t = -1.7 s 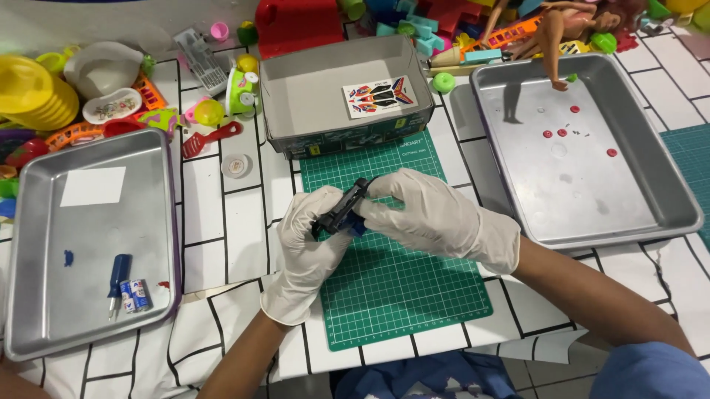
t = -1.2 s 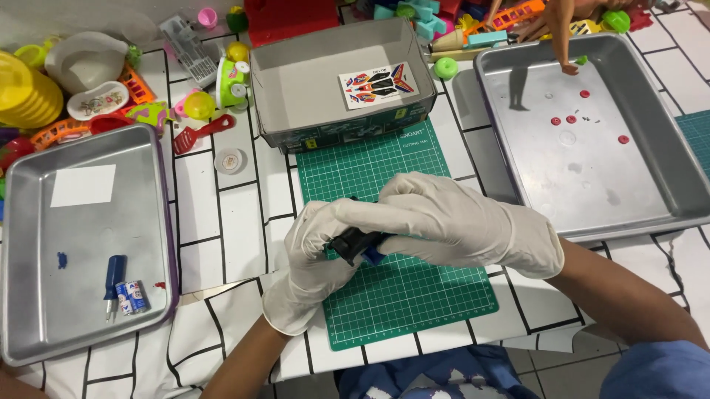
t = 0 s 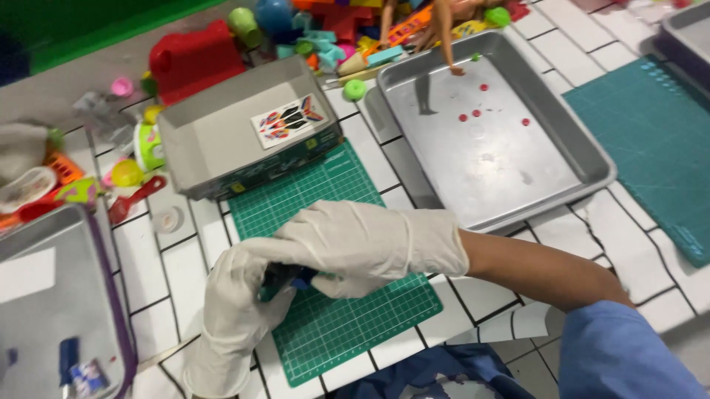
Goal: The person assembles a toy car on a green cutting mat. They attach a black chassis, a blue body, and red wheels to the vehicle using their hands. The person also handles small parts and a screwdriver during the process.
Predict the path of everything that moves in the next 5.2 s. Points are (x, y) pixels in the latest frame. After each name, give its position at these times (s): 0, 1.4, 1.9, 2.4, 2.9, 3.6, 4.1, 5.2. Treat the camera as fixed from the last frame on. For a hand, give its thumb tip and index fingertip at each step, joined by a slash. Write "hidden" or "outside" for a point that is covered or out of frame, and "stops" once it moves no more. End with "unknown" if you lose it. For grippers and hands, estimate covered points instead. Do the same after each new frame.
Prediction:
blue toy car with black chassis: (286, 277) (293, 259) stops
small red roller wheel: (526, 122) (526, 122) (456, 149) (368, 184) (332, 210) (338, 220) stops
left hand: (289, 280)/(263, 254) (284, 297)/(254, 247) (288, 295)/(251, 241) (272, 314)/(241, 240) (274, 309)/(250, 243) (279, 307)/(252, 241) (278, 309)/(253, 241) (273, 305)/(252, 242)
right hand: (323, 273)/(245, 241) (511, 102)/(496, 108) (543, 121)/(537, 132) (368, 193)/(357, 173) (336, 214)/(322, 201) (344, 228)/(330, 206) (340, 231)/(353, 225) (486, 114)/(474, 95)

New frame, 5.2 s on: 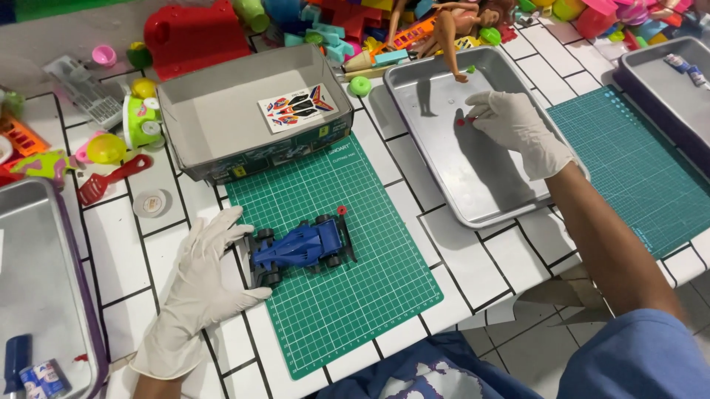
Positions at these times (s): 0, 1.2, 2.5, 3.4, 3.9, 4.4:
small red roller wheel: (470, 119) (365, 238) hidden (347, 259) (369, 246) (369, 246)
left hand: (271, 295)/(253, 230) (273, 296)/(252, 228) (274, 296)/(253, 229) (275, 297)/(253, 228) (275, 297)/(254, 229) (290, 297)/(252, 240)
right hand: (479, 121)/(469, 104) (373, 245)/(352, 222) (364, 263)/(354, 258) (360, 269)/(348, 254) (365, 251)/(354, 238) (501, 137)/(501, 135)

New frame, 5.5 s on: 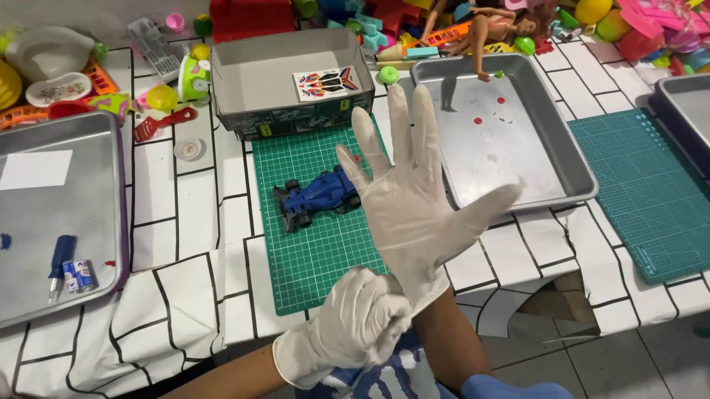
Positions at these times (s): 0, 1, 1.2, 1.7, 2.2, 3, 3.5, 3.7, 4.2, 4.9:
small red roller wheel: (478, 121) (478, 121) (478, 121) (478, 121) (478, 121) (478, 121) (406, 143) (374, 154) (283, 182) (284, 191)
left hand: (380, 317)/(393, 324) (442, 392)/(456, 321) (181, 232)/(292, 111) (135, 120)/(129, 68) (183, 130)/(257, 64) (303, 243)/(268, 186) (299, 247)/(281, 190) (299, 257)/(287, 193) (295, 254)/(280, 193) (291, 252)/(270, 171)
right hand: (514, 191)/(420, 92) (530, 215)/(434, 92) (483, 204)/(483, 153) (285, 259)/(276, 259) (232, 301)/(211, 296) (476, 137)/(479, 122) (477, 129)/(473, 129) (452, 116)/(450, 115) (288, 183)/(276, 177) (285, 190)/(274, 187)

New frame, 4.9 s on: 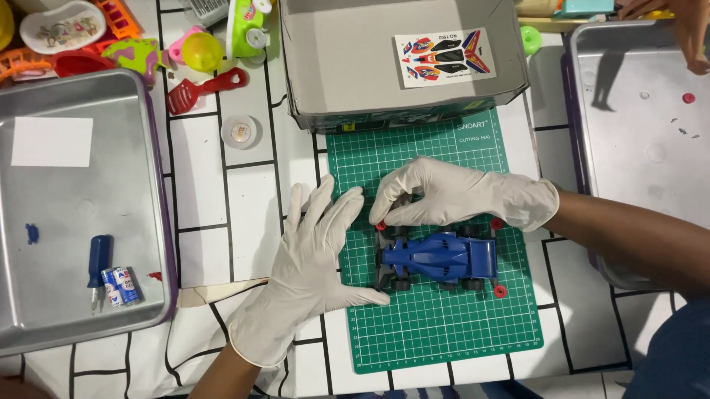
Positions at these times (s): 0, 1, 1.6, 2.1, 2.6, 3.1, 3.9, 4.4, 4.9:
left hand: (389, 316)/(363, 194) (391, 308)/(357, 191) (394, 308)/(358, 190) (393, 309)/(358, 191) (396, 307)/(361, 192) (396, 307)/(361, 190) (403, 287)/(371, 257) (388, 268)/(397, 247) (392, 300)/(353, 231)

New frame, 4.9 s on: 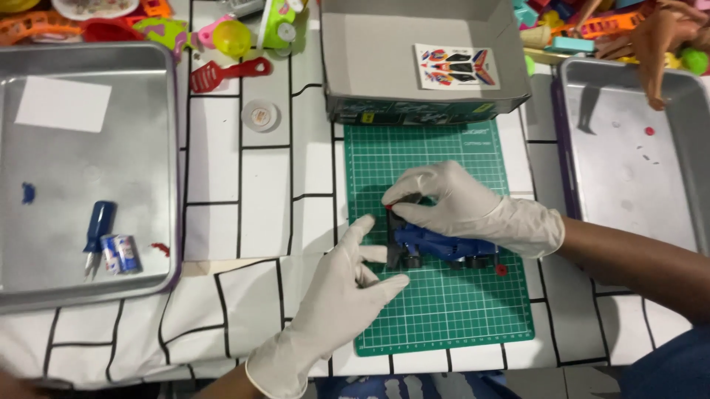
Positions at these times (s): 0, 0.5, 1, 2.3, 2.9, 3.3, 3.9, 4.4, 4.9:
small red roller wheel: (388, 206) (405, 199) (399, 187) (388, 192) (383, 193) (376, 193) (377, 200) (382, 198) (391, 193)
left hand: (405, 275)/(367, 214) (419, 235)/(400, 220) (397, 219)/(387, 219) stops
right hand: (393, 208)/(383, 201) (408, 195)/(392, 186) (407, 187)/(393, 184) (392, 199)/(380, 191) (390, 203)/(380, 193) (395, 196)/(369, 188) (395, 198)/(372, 195) (392, 205)/(383, 192) (646, 110)/(620, 106)

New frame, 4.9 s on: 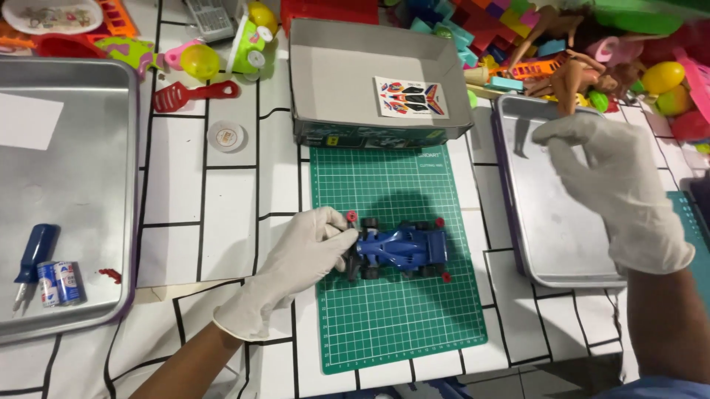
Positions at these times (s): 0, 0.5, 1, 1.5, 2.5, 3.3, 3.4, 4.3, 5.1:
blue toy car with black chassis: (398, 249) (385, 223) (394, 215) (406, 209) (403, 209) (404, 207) (404, 207) (403, 209) (405, 216)
small red roller wheel: (439, 222) (439, 222) (442, 186) (445, 180) (435, 179) stops
small red roller wheel: (447, 278) (447, 278) (448, 233) (450, 231) stops
small red roller wheel: (351, 216) (351, 216) (352, 192) (364, 186) (350, 190) stops
small red roller wheel: (568, 155) (573, 157) (516, 184) (433, 224) hidden (368, 247) (368, 247) (364, 245) (365, 251)
left hand: (354, 234)/(350, 239) (339, 217)/(334, 220) (349, 215)/(345, 203) (370, 225)/(356, 198) (366, 231)/(352, 200) (365, 231)/(351, 198) (364, 231)/(351, 198) (363, 229)/(350, 199) (362, 234)/(353, 214)
right hand: (557, 140)/(538, 136) (580, 158)/(576, 151) (625, 143)/(629, 153) (438, 232)/(437, 217) (384, 235)/(376, 241) (370, 255)/(374, 232) (373, 254)/(374, 234) (375, 258)/(369, 251) (541, 229)/(552, 204)

